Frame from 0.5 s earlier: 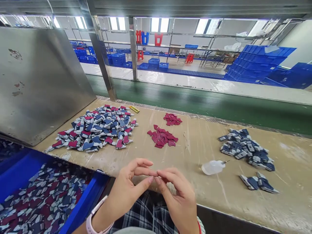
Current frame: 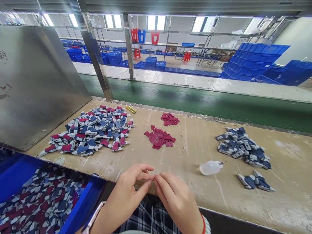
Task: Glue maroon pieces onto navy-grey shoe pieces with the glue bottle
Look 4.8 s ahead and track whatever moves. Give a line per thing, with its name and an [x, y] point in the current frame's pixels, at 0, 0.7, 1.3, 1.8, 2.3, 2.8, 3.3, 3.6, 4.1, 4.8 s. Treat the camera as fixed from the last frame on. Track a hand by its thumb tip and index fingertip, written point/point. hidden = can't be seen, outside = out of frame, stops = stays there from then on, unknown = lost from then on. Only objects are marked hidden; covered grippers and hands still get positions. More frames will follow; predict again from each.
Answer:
navy-grey shoe piece: [248, 181] [248, 181] [241, 171] [197, 193] [151, 163] [146, 161] [146, 169] [149, 173] [153, 177] [154, 178]
navy-grey shoe piece: [262, 183] [262, 183] [254, 168] [206, 182] [161, 161] stops
translucent glue bottle: [211, 168] [211, 168] [211, 168] [211, 168] [211, 168] [208, 167] [222, 174] [214, 176] [195, 177] [178, 179]
left hand: [149, 181]/[154, 171] [158, 174]/[162, 172] [186, 158]/[187, 160] [165, 170]/[164, 172] [148, 169]/[150, 159] [151, 163]/[150, 159] [144, 171]/[142, 164] [148, 180]/[151, 170] [153, 185]/[159, 169] [157, 187]/[158, 168]
right hand: [158, 182]/[153, 180] [171, 177]/[167, 179] [235, 171]/[242, 161] [193, 193]/[196, 179] [211, 180]/[227, 178] [197, 166]/[200, 160] [226, 176]/[222, 170] [221, 178]/[210, 172] [190, 172]/[189, 169] [169, 174]/[174, 172]

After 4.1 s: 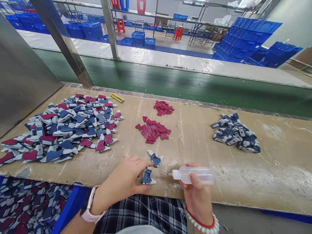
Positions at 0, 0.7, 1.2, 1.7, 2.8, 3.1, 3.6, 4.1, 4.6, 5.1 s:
translucent glue bottle: [194, 175] [175, 180] [175, 181] [174, 182] [176, 181] [178, 183] [179, 184] [179, 184] [179, 184] [180, 187]
right hand: [190, 172]/[187, 166] [166, 176]/[171, 173] [164, 176]/[170, 172] [164, 177]/[170, 174] [166, 175]/[172, 172] [167, 176]/[173, 174] [168, 177]/[174, 174] [169, 177]/[175, 175] [169, 178]/[174, 175] [171, 180]/[175, 177]

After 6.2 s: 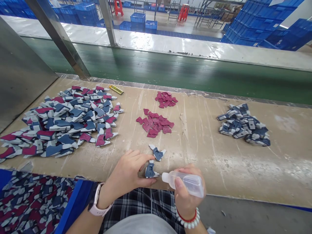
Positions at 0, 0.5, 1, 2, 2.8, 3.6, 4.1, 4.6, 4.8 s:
translucent glue bottle: [185, 183] [183, 181] [179, 178] [176, 176] [177, 175] [203, 169] [208, 154] [213, 151] [213, 152]
left hand: [153, 178]/[154, 160] [153, 180]/[154, 160] [152, 178]/[154, 160] [153, 178]/[154, 160] [153, 178]/[154, 160] [152, 178]/[154, 160] [147, 142]/[148, 139] [153, 135]/[152, 135] [153, 133]/[154, 135]
right hand: [176, 176]/[180, 174] [173, 176]/[176, 172] [168, 173]/[173, 169] [165, 172]/[171, 167] [168, 171]/[173, 166] [204, 171]/[208, 167] [199, 156]/[206, 143] [201, 151]/[208, 141] [207, 156]/[219, 146]

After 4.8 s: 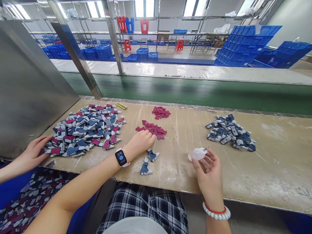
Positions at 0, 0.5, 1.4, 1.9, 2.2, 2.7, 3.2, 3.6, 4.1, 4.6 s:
left hand: [150, 139]/[151, 141] [147, 138]/[148, 141] [143, 172]/[146, 162] [145, 172]/[150, 163] [145, 173]/[150, 163] [144, 172]/[150, 164] [141, 173]/[147, 172] [142, 172]/[145, 173] [142, 172]/[142, 167] [141, 170]/[145, 168]
right hand: [193, 157]/[206, 150] [212, 178]/[220, 182] [152, 172]/[149, 169] [152, 171]/[149, 168] [152, 171]/[149, 169] [152, 172]/[146, 170] [149, 174]/[145, 173] [149, 173]/[146, 166] [147, 173]/[147, 174] [152, 175]/[149, 172]

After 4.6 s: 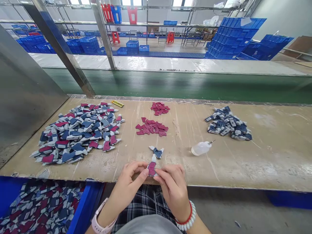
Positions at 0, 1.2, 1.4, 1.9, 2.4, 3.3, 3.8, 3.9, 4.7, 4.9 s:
navy-grey shoe piece: [152, 168] [157, 171] [157, 172] [157, 174] [159, 178] [155, 178] [153, 179] [153, 178] [152, 177] [151, 176]
flat maroon piece: [152, 169] [158, 172] [158, 173] [158, 175] [160, 179] [155, 185] [154, 188] [154, 187] [153, 184] [151, 184]
left hand: [148, 171]/[150, 168] [159, 175]/[154, 189] [158, 176]/[153, 190] [159, 178]/[152, 191] [160, 183]/[155, 194] [152, 181]/[154, 180] [151, 178]/[152, 181] [151, 178]/[152, 180] [149, 176]/[149, 179] [148, 175]/[149, 179]
right hand: [160, 175]/[156, 172] [162, 179]/[159, 170] [162, 180]/[160, 171] [162, 182]/[159, 173] [163, 184]/[163, 178] [158, 188]/[156, 175] [157, 191]/[154, 177] [158, 191]/[155, 176] [155, 188]/[152, 174] [156, 183]/[152, 174]

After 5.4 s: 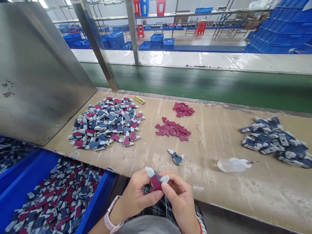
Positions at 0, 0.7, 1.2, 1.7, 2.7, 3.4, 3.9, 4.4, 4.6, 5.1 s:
navy-grey shoe piece: [156, 180] [131, 151] [131, 144] stops
navy-grey shoe piece: [176, 158] [176, 158] [176, 158] [177, 155] [173, 163] stops
translucent glue bottle: [234, 165] [234, 165] [234, 165] [230, 159] [226, 173] [210, 176] [200, 178] stops
flat maroon piece: [156, 183] [131, 152] [131, 144] stops
left hand: [164, 192]/[159, 192] [131, 155]/[123, 161] [133, 146]/[124, 152] [179, 167]/[177, 149] [173, 169]/[172, 158] [176, 172]/[171, 162] stops
right hand: [163, 183]/[159, 179] [152, 177]/[146, 176] [180, 184]/[177, 180] [222, 160]/[253, 149] [249, 169]/[223, 164] unknown

